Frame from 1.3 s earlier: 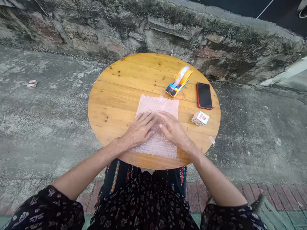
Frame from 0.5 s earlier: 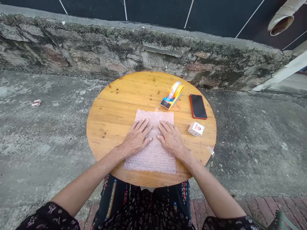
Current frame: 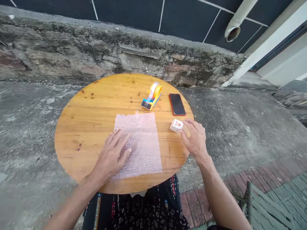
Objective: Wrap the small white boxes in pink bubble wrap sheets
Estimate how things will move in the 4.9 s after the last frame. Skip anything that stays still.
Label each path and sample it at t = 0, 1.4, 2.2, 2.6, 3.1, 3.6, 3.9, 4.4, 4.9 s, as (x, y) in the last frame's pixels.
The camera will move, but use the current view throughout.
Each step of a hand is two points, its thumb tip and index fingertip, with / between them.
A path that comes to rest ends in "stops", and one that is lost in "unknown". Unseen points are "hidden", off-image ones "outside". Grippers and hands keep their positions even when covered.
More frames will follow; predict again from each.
small white box with red logo: (177, 126) (144, 169) (145, 142) (137, 139) stops
left hand: (130, 148)/(131, 135) (133, 170)/(148, 175) (126, 171)/(131, 162) (127, 169)/(132, 163) (127, 169)/(132, 163) (119, 173)/(123, 165) (112, 179)/(116, 173) (113, 181)/(117, 175) (115, 180)/(118, 173)
right hand: (180, 130)/(181, 121) (143, 179)/(140, 159) (144, 149)/(143, 136) (138, 145)/(135, 133) (138, 147)/(135, 135) (155, 152)/(153, 147) (150, 172)/(145, 172) stops

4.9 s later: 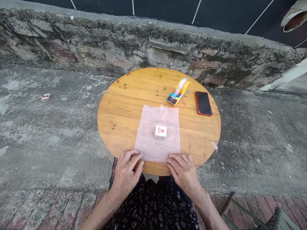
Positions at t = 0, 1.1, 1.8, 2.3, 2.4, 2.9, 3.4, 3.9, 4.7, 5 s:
pink bubble wrap sheet: (159, 134) (159, 129) (160, 124) (160, 127) (160, 128) (160, 128) (160, 128) (160, 123) stops
left hand: (140, 161)/(143, 155) (149, 147)/(155, 145) (154, 127)/(152, 132) (151, 138)/(151, 141) (151, 140)/(151, 144) (152, 142)/(152, 147) (152, 141)/(152, 146) (153, 127)/(153, 130) (154, 121)/(151, 126) (154, 121)/(151, 126)
right hand: (170, 163)/(166, 161) (176, 148)/(174, 151) (175, 131)/(175, 125) (177, 127)/(176, 121) (171, 132)/(169, 122) (164, 130)/(160, 123) (171, 133)/(168, 120) (175, 133)/(175, 130) (170, 133)/(169, 122) (163, 133)/(159, 112)

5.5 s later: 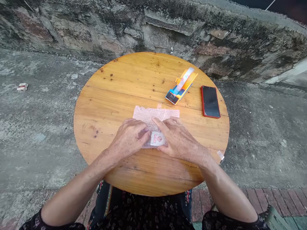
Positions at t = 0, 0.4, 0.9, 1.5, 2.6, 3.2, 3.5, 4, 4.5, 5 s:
pink bubble wrap sheet: (155, 128) (155, 129) (155, 128) (154, 128) (156, 130) (158, 134) (156, 137) (156, 137) (156, 135) (157, 130)
left hand: (148, 131)/(142, 138) (148, 133)/(142, 139) (151, 145)/(156, 141) (157, 150)/(163, 146) (155, 148)/(162, 145) (148, 149)/(154, 151) (143, 159)/(149, 164) (145, 156)/(149, 161) (146, 154)/(149, 158) (148, 134)/(151, 135)
right hand: (161, 143)/(153, 118) (159, 147)/(156, 119) (169, 133)/(163, 119) (170, 132)/(165, 119) (179, 134)/(171, 127) (178, 137)/(170, 137) (162, 147)/(153, 134) (160, 146)/(153, 135) (161, 147)/(155, 131) (170, 138)/(167, 129)

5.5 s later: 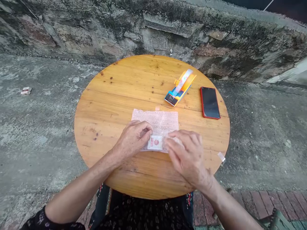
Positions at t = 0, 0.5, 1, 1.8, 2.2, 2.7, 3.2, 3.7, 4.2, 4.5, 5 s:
left hand: (149, 131)/(151, 133) (143, 130)/(144, 125) (132, 153)/(134, 151) (142, 143)/(139, 144) (142, 142)/(138, 147) (141, 142)/(139, 142) (141, 139)/(137, 145) (141, 137)/(140, 141) (147, 137)/(141, 142) (145, 135)/(140, 140) (151, 137)/(147, 141)
right hand: (168, 144)/(163, 138) (158, 153)/(151, 144) (157, 151)/(149, 143) (157, 149)/(151, 143) (156, 149)/(150, 144) (156, 149)/(150, 144) (157, 149)/(148, 142) (155, 149)/(147, 143) (155, 153)/(147, 141) (156, 153)/(149, 144) (158, 154)/(150, 145)

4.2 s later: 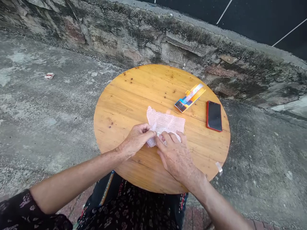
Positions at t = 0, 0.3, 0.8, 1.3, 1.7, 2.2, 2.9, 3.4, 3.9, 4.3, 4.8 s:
pink bubble wrap sheet: (165, 127) (165, 127) (168, 127) (171, 129) (171, 129) (172, 130) (171, 130) (167, 131) (163, 129) (159, 127) (160, 125)
left hand: (159, 132)/(152, 135) (158, 131)/(152, 134) (161, 134)/(158, 136) (161, 137)/(161, 141) (161, 137)/(163, 141) (159, 145)/(172, 148) (158, 147)/(165, 145) (155, 131)/(153, 135) (153, 131)/(149, 133) (148, 132)/(147, 134) (153, 130)/(150, 131)
right hand: (162, 149)/(156, 137) (163, 149)/(158, 140) (165, 150)/(159, 141) (169, 149)/(160, 143) (169, 149)/(159, 144) (176, 146)/(165, 137) (173, 147)/(163, 143) (174, 147)/(166, 139) (164, 145)/(159, 139) (153, 145)/(157, 140) (152, 143)/(157, 137)

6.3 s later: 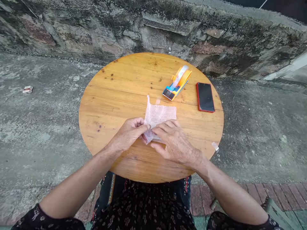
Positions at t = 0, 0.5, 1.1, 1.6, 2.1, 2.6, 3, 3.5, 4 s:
pink bubble wrap sheet: (159, 121) (153, 122) (150, 121) (150, 121) (151, 121) (153, 119) (158, 120) (163, 121) (162, 121)
left hand: (154, 126)/(147, 131) (140, 125)/(136, 122) (133, 127)/(134, 126) (137, 136)/(136, 139) (138, 130)/(129, 117) (142, 128)/(138, 128) (148, 128)/(147, 130) (156, 132)/(155, 133) (150, 137)/(158, 137)
right hand: (153, 143)/(153, 136) (155, 144)/(151, 139) (156, 145)/(151, 138) (156, 146)/(151, 138) (156, 146)/(150, 136) (151, 142)/(149, 135) (155, 146)/(150, 137) (168, 143)/(157, 130) (168, 142)/(158, 129)

